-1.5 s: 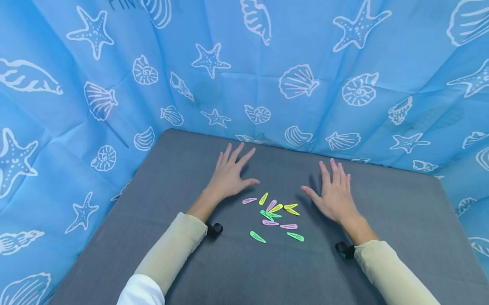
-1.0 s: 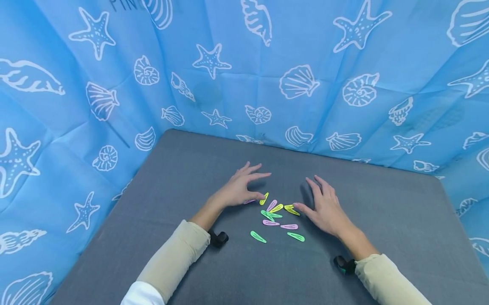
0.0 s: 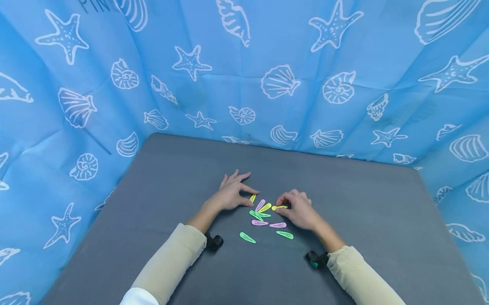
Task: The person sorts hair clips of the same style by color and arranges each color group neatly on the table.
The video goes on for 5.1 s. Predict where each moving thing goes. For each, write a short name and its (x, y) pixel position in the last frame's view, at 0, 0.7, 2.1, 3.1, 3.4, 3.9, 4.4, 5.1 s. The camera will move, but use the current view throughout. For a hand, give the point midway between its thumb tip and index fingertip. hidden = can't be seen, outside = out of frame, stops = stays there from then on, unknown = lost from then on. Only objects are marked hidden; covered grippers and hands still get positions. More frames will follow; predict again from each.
yellow hair clip: (279, 208) (279, 205) (319, 171) stops
yellow hair clip: (253, 198) (253, 198) (253, 198) (250, 199) (249, 200) (257, 192) (271, 182) (289, 168)
left hand: (261, 199) (260, 200) (260, 200) (259, 200) (256, 198) (260, 197) (270, 183) (296, 164)
right hand: (282, 209) (284, 207) (322, 167) (320, 171) stops

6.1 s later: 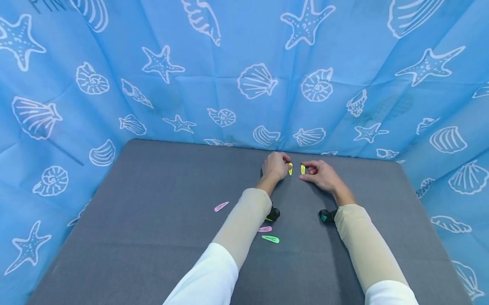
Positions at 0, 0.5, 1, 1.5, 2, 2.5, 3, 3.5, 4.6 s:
yellow hair clip: (264, 216) (264, 216) (264, 216) (264, 216) (264, 216) (269, 211) (262, 190) (272, 170) (278, 168)
left hand: (296, 164) (291, 159) (280, 176) (267, 200) (265, 214) (268, 208) (270, 181) (280, 162) (285, 161)

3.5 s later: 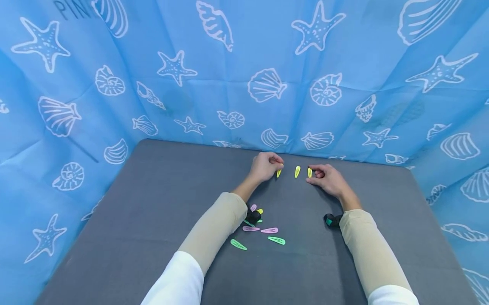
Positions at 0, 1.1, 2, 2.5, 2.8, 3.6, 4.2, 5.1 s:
yellow hair clip: (260, 211) (260, 211) (260, 211) (260, 211) (260, 211) (255, 213) (270, 175) (271, 169)
left hand: (287, 164) (292, 163) (282, 170) (270, 195) (268, 208) (268, 211) (277, 168) (277, 163)

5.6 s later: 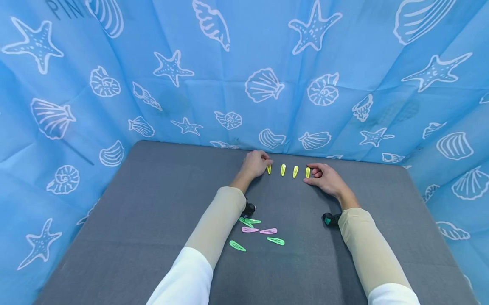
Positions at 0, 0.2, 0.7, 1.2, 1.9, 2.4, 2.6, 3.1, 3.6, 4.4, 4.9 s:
pink hair clip: (269, 230) (269, 230) (269, 230) (269, 230) (269, 230) (269, 230) (268, 230) (266, 230) (270, 228) (309, 201) (309, 194)
left hand: (275, 161) (275, 159) (267, 162) (255, 168) (236, 193) (233, 204) stops
right hand: (310, 173) (310, 173) (315, 167) (304, 182) (278, 213) (272, 227) (273, 231) (274, 233) (277, 228) (313, 196) (312, 188)

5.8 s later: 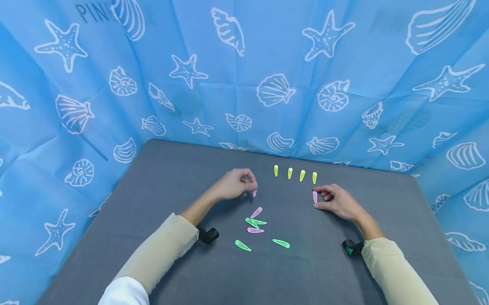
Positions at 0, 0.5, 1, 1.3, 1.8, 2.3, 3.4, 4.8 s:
pink hair clip: (254, 190) (291, 190) (302, 194) stops
pink hair clip: (257, 212) (257, 212) hidden hidden hidden hidden (258, 210) (290, 193)
left hand: (260, 186) (298, 184) (308, 189) (311, 185) (321, 180) (293, 192) (264, 210) (296, 187)

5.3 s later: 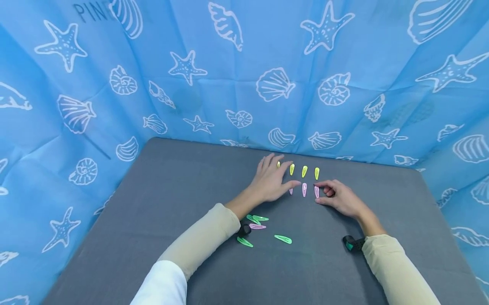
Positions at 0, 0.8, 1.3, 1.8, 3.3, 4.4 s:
pink hair clip: (259, 226) (259, 226) (259, 226) (258, 226) (275, 186) hidden
left hand: (300, 172) (280, 199) (266, 219) (262, 227) (281, 182) (277, 186)

